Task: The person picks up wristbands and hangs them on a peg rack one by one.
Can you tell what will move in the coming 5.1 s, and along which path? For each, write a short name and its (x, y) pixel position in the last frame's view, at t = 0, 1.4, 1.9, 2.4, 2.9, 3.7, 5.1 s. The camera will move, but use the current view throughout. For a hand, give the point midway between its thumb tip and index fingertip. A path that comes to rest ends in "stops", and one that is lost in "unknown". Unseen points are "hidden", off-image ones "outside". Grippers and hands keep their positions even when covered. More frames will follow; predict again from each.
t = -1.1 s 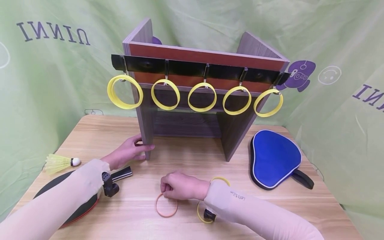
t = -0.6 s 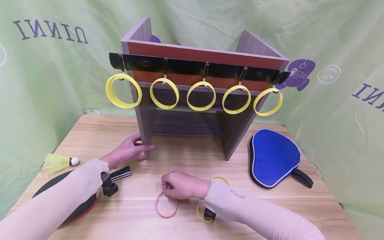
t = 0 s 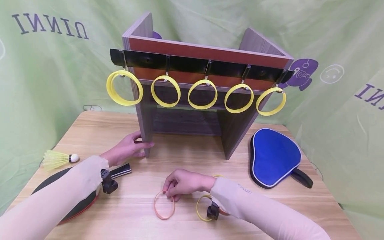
orange wristband: (164, 205) (162, 128) (166, 96) (167, 90) stops
right hand: (165, 197) (175, 130) (179, 104) (178, 98) (176, 105) (176, 125) (203, 199)

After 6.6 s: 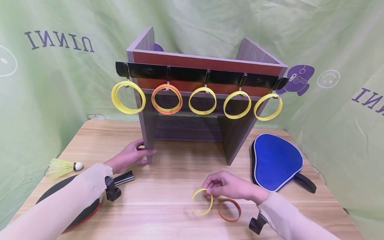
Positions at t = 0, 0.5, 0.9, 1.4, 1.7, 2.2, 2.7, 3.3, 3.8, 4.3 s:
yellow wristband: (202, 202) (194, 170) (199, 138) (206, 103) (206, 98) (204, 103) stops
right hand: (206, 194) (204, 168) (210, 139) (217, 111) (216, 109) (213, 114) (213, 120) (216, 164) (232, 192) (236, 207)

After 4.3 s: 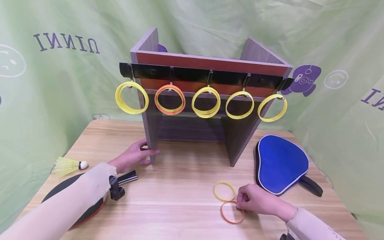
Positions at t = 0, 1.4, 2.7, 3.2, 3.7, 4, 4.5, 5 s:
orange wristband: (232, 212) (218, 186) (247, 101) (242, 106) stops
right hand: (239, 209) (229, 187) (257, 112) (247, 119) (234, 137) (229, 159) (233, 188) (232, 191)

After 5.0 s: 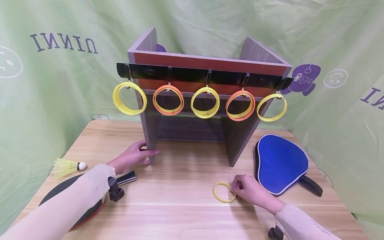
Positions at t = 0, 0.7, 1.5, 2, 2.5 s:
yellow wristband: (224, 193) (225, 195) (236, 168) (269, 123) hidden
right hand: (232, 192) (234, 192) (250, 170) (284, 130) unknown

